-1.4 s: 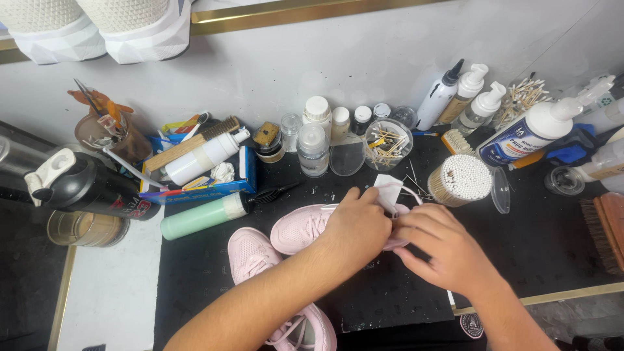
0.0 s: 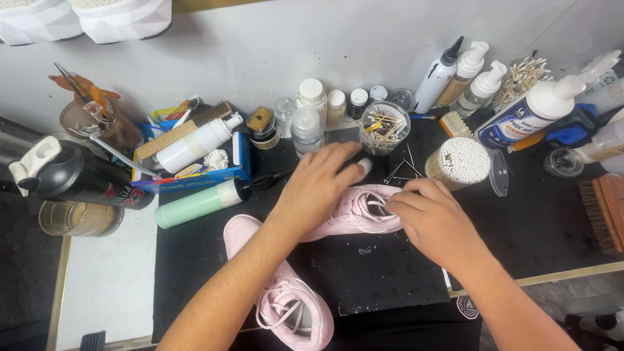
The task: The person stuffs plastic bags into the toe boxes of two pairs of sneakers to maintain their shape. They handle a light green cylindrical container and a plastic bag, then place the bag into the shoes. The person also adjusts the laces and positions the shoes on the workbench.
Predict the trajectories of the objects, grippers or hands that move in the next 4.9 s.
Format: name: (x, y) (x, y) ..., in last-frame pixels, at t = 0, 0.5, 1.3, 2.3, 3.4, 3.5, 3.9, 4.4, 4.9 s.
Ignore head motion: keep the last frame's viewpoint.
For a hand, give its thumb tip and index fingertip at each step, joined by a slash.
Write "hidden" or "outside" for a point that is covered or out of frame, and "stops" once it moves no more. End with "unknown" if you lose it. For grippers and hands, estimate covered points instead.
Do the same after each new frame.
pink sneaker: (346, 214) (333, 216) (338, 215) outside hidden hidden hidden hidden hidden
pink sneaker: (280, 288) (280, 288) (280, 288) (255, 273) (292, 246) (293, 242) (297, 241) (300, 232) (305, 230)
small white tag: (363, 167) (381, 183) (378, 171) hidden hidden hidden hidden hidden hidden
left hand: (342, 185)/(354, 168) (370, 217)/(366, 205) (247, 284)/(244, 249) (259, 325)/(272, 289) (297, 253)/(292, 235) (316, 248)/(312, 231) (320, 237)/(318, 228) (272, 235)/(269, 234) (219, 241)/(209, 230)
right hand: (402, 218)/(390, 207) (392, 232)/(385, 209) (390, 238)/(388, 214) (343, 44)/(358, 3) (339, 271)/(339, 236) (341, 266)/(341, 230) (345, 261)/(347, 224) (346, 256)/(350, 221) (355, 259)/(359, 220)

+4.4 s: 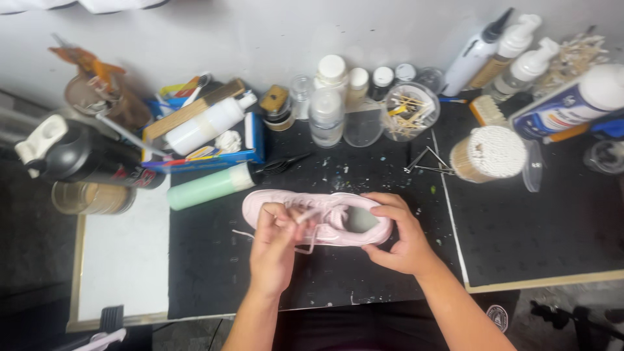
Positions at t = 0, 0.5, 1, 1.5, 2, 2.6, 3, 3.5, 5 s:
pink sneaker: (317, 218) (323, 216) (330, 216) (329, 220) (326, 220) (328, 216) stops
clear plastic bag: hidden hidden hidden hidden hidden outside outside outside (438, 244)
left hand: (289, 220)/(286, 219) (233, 222)/(223, 211) (357, 230)/(360, 220) (379, 211)/(380, 204) (374, 210)/(376, 203) (375, 209)/(379, 200) (374, 209)/(378, 200) (380, 211)/(382, 202) (455, 256)/(444, 244)
right hand: (364, 246)/(373, 210) (374, 249)/(382, 211) (460, 230)/(462, 224) (590, 188)/(605, 185) outside outside outside outside (475, 243)/(480, 220)

